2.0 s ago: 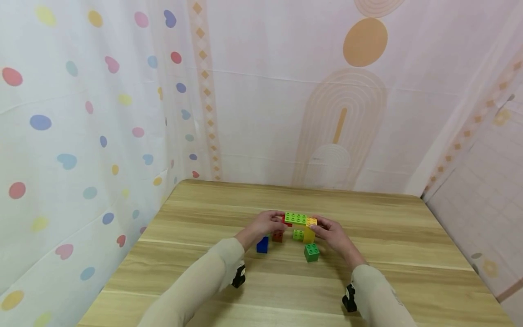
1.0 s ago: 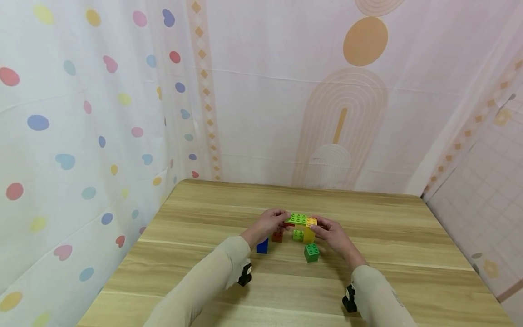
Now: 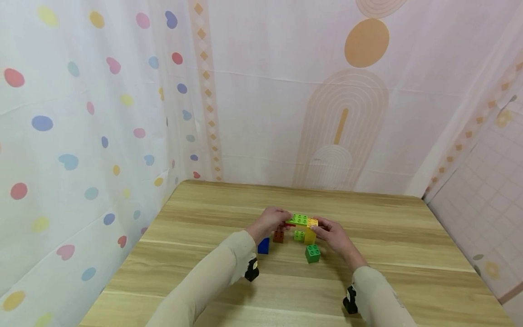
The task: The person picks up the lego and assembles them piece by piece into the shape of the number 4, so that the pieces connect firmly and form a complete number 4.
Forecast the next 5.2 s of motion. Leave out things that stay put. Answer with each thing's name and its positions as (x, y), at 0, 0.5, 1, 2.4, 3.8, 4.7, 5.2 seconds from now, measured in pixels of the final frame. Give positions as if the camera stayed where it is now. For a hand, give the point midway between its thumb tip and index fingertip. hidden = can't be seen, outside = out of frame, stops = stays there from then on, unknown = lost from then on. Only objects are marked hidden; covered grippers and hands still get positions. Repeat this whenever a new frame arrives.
lego assembly with long lime plate and yellow column: (305, 223) (305, 223) (307, 221) (315, 219) (315, 220) (312, 219) (310, 220)
small lime square plate: (299, 235) (299, 235) (299, 235) (299, 235) (298, 235) (292, 224) (291, 216)
left hand: (280, 215) (276, 209) (266, 211) (285, 231) (286, 236) (280, 225) (279, 216)

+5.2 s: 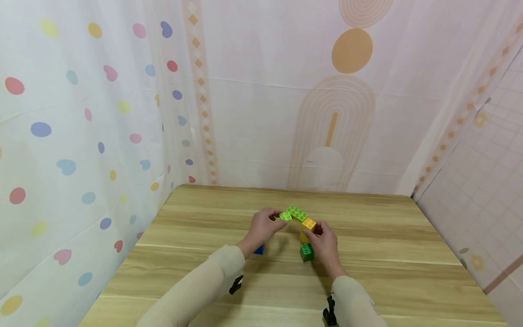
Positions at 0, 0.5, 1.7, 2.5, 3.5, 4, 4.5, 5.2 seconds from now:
lego assembly with long lime plate and yellow column: (304, 220) (303, 222) (305, 229) (305, 231) (300, 226) stops
small lime square plate: (285, 216) (288, 212) (307, 220) stops
left hand: (273, 217) (277, 214) (295, 220) (294, 222) (278, 205) (273, 215) (275, 218) (275, 221)
right hand: (295, 226) (294, 227) (294, 226) (293, 226) (293, 226) (293, 226) (293, 225) (310, 233)

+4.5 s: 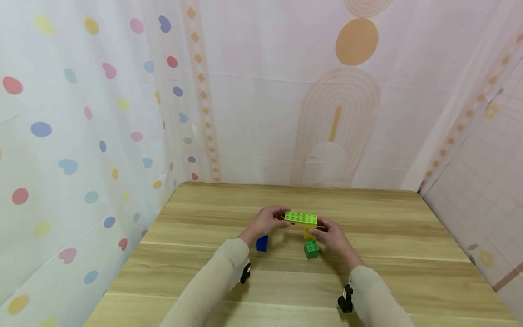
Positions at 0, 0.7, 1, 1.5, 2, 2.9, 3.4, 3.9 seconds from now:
green square brick: (311, 249) (311, 249) (311, 249) (311, 249) (311, 249) (312, 251) (316, 237) (324, 222)
right hand: (297, 222) (313, 231) (311, 238) (305, 242) (300, 244) (301, 247) (303, 234) (311, 220)

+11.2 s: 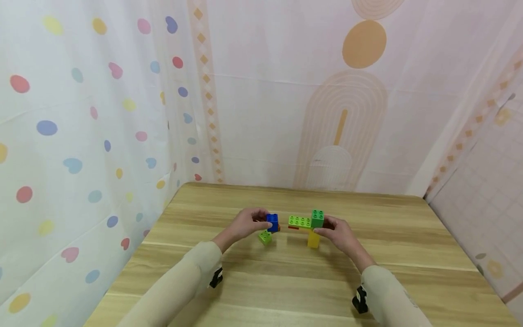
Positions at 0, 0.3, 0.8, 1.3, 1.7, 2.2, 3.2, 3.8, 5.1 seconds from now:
blue square brick: (272, 223) (279, 214) (292, 212) (294, 214) stops
left hand: (259, 220) (266, 212) (278, 209) (282, 211) stops

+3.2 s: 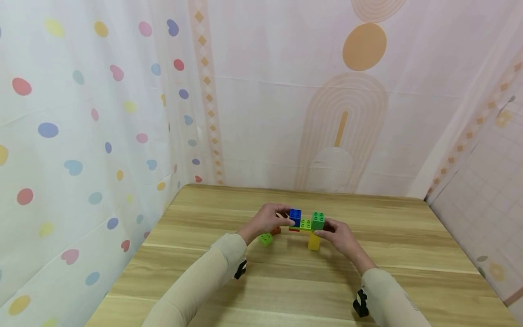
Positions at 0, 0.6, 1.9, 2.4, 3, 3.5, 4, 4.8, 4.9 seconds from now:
right hand: (301, 226) (301, 226) (301, 226) (301, 226) (301, 225) (301, 226) (301, 225) (293, 207) (290, 208)

